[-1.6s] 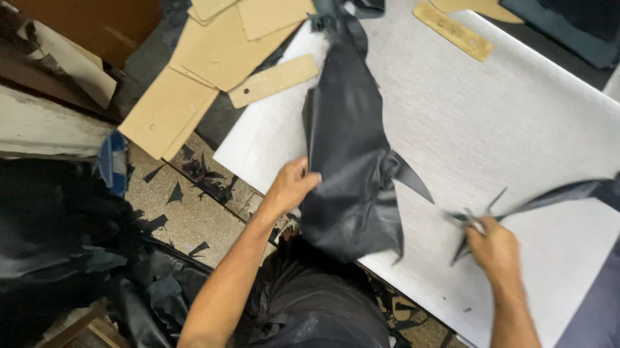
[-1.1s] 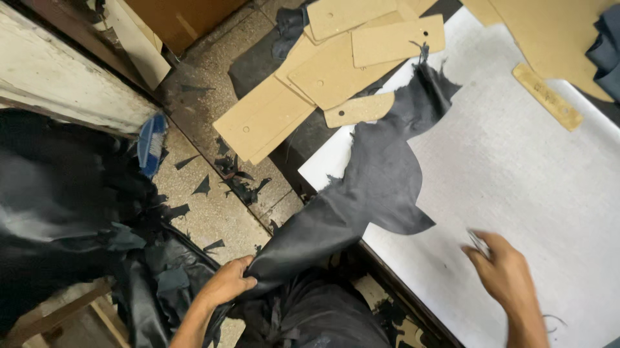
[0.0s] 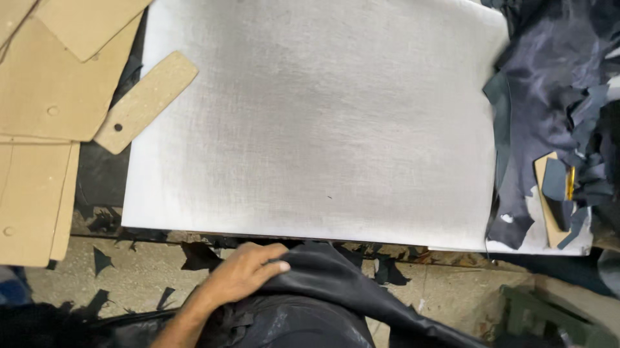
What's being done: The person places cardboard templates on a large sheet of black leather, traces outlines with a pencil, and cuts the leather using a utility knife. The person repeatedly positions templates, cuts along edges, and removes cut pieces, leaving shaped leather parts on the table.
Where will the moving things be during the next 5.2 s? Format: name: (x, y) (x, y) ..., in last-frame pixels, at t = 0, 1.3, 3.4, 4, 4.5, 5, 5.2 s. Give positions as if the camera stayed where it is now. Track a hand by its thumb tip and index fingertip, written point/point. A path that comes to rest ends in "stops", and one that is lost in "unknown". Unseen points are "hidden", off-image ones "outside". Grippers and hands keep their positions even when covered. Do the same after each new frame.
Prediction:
black leather hide: (334, 280) (323, 165) (339, 140) stops
metal utility knife: hidden (496, 225) (339, 217) (334, 215) (338, 226) (386, 220) (442, 215)
large tapered cardboard template: (58, 92) (58, 92) (28, 86) outside (235, 212) (310, 211) (373, 198)
short plain cardboard template with hole: (92, 21) (92, 21) outside (137, 16) stops
left hand: (288, 262)/(280, 256) (425, 259)/(442, 227) (140, 94)/(51, 30) outside (224, 237)/(229, 223) (236, 221)/(238, 219) (234, 200)/(233, 188)
right hand: (532, 302)/(542, 311) (482, 224)/(491, 225) (341, 212)/(345, 211) (333, 207)/(337, 206) (322, 227)/(320, 204) (375, 218)/(379, 206) (425, 204)/(431, 201)

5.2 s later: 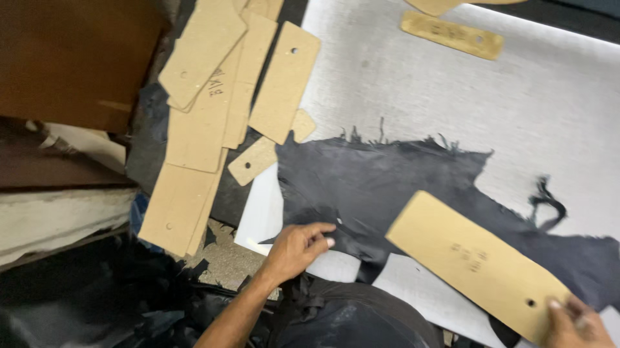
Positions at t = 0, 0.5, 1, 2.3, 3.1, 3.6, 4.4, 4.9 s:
metal utility knife: (576, 319) (545, 248) (460, 245) (456, 225) (461, 237) (466, 213) (474, 177) (460, 246)
large tapered cardboard template: (477, 266) (440, 222) (387, 201) (398, 175) (396, 176) (402, 171) (378, 181) (387, 187)
left hand: (326, 241)/(327, 228) (292, 199)/(293, 188) (303, 220)/(308, 196) (320, 196)/(320, 171) (389, 205)/(366, 163) (379, 206)/(351, 167) (441, 210)/(458, 171) (441, 213)/(466, 178)
right hand: (550, 296)/(561, 294) (518, 241)/(524, 234) (465, 242)/(459, 228) (456, 218)/(459, 205) (462, 248)/(464, 232) (349, 154)/(336, 138) (474, 187)/(476, 177) (458, 249)/(466, 242)

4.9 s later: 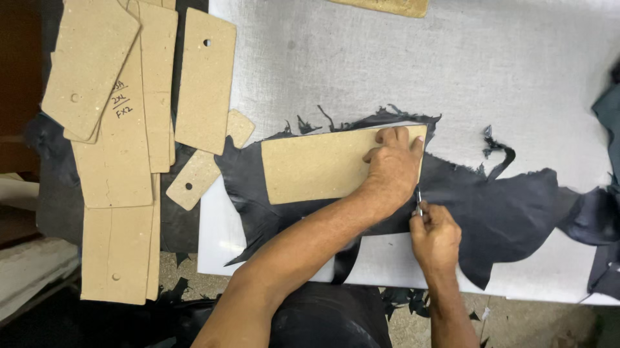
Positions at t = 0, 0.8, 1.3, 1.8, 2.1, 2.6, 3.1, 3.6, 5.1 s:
black leather hide: (441, 189) (441, 189) (441, 189) (441, 189) (441, 189) (441, 189) (441, 189) (429, 202) (383, 195)
metal utility knife: (419, 205) (349, 216) (302, 223) (351, 205) (408, 195) (407, 193) (417, 207) (470, 208) (538, 258)
large tapered cardboard template: (341, 164) (380, 159) (382, 161) (366, 159) (349, 161) (333, 164) (327, 102) (283, 28) (283, 28)
wide dark leather panel: hidden hidden hidden hidden hidden hidden (326, 81) (216, 36) (216, 36)
left hand: (396, 179)/(412, 140) (346, 142)/(338, 139) (330, 156)/(352, 140) (304, 159)/(335, 138) (281, 160)/(323, 142) (306, 186)/(306, 136) (246, 94)/(246, 96) (233, 199)/(207, 199) (468, 232)/(462, 183)
right hand: (418, 209)/(424, 200) (284, 157)/(293, 155) (303, 230)/(305, 220) (313, 214)/(296, 199) (372, 207)/(353, 192) (425, 196)/(416, 178) (414, 197)/(420, 192) (461, 187)/(465, 186) (527, 250)/(533, 256)

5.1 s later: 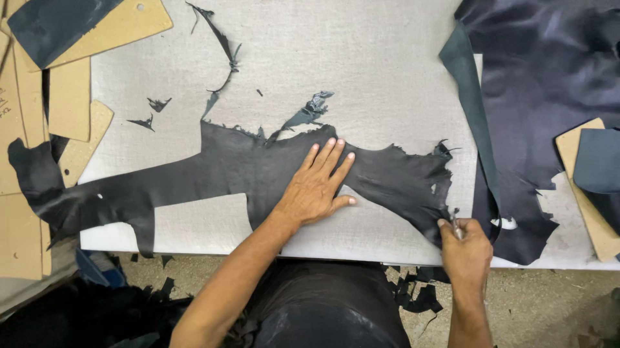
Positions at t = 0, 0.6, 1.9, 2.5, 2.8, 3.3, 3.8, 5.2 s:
black leather hide: (271, 174) (279, 177) (284, 188) stops
metal utility knife: (456, 228) (463, 242) (321, 206) (427, 214) outside (495, 213) (358, 180) (241, 137)
narrow labelled cardboard template: (584, 193) (584, 193) (584, 193) (584, 193) (584, 193) (410, 180) (277, 169) (292, 169)
left hand: (359, 204)/(353, 155) (413, 255)/(435, 208) (168, 106)/(153, 82) unknown
right hand: (443, 221)/(453, 227) (444, 228)/(448, 229) (310, 190)/(315, 187) (436, 211)/(438, 208) outside (555, 227)/(545, 227) (341, 182)/(353, 182) (261, 148)/(247, 131)

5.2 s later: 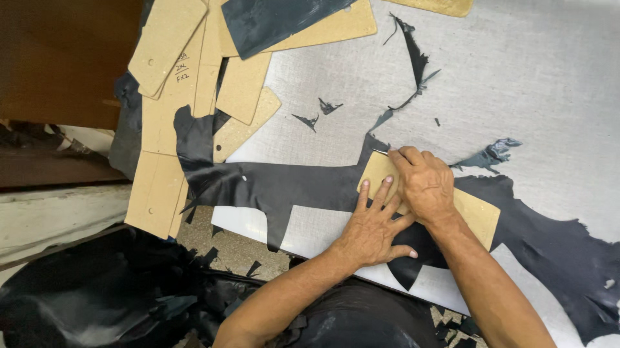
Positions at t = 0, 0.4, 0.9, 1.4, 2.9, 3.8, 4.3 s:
metal utility knife: (384, 153) (487, 205) (500, 224) (459, 266) hidden (454, 228) outside
narrow labelled cardboard template: (431, 201) (429, 204) (424, 202) (436, 210) (435, 205) (427, 124) (447, 136)
left hand: (418, 255)/(417, 210) (415, 247)/(424, 206) (457, 248)/(480, 225) (447, 203)/(443, 198) (411, 184)/(447, 193) (359, 116)/(336, 100) (470, 202)/(473, 175)
right hand: (401, 170)/(393, 149) (500, 226)/(489, 200) (507, 246)/(508, 232) (449, 275)/(458, 267) (463, 259)/(453, 237) (468, 234)/(475, 231) outside

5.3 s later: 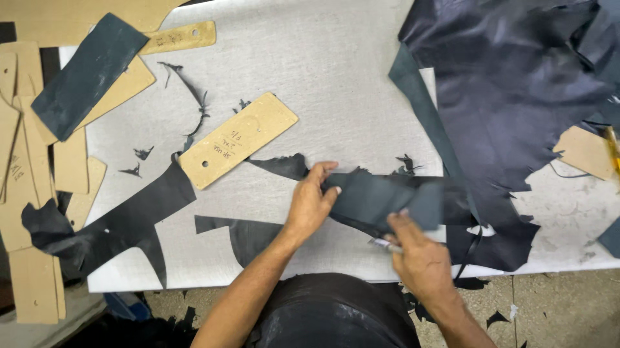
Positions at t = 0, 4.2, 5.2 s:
black leather hide: (295, 169) hidden (323, 193)
metal utility knife: (386, 245) hidden (398, 214)
left hand: (340, 189)/(338, 161) outside (198, 224)/(192, 214)
right hand: (392, 239)/(394, 213) (199, 326)/(192, 321) (389, 216)/(398, 213)

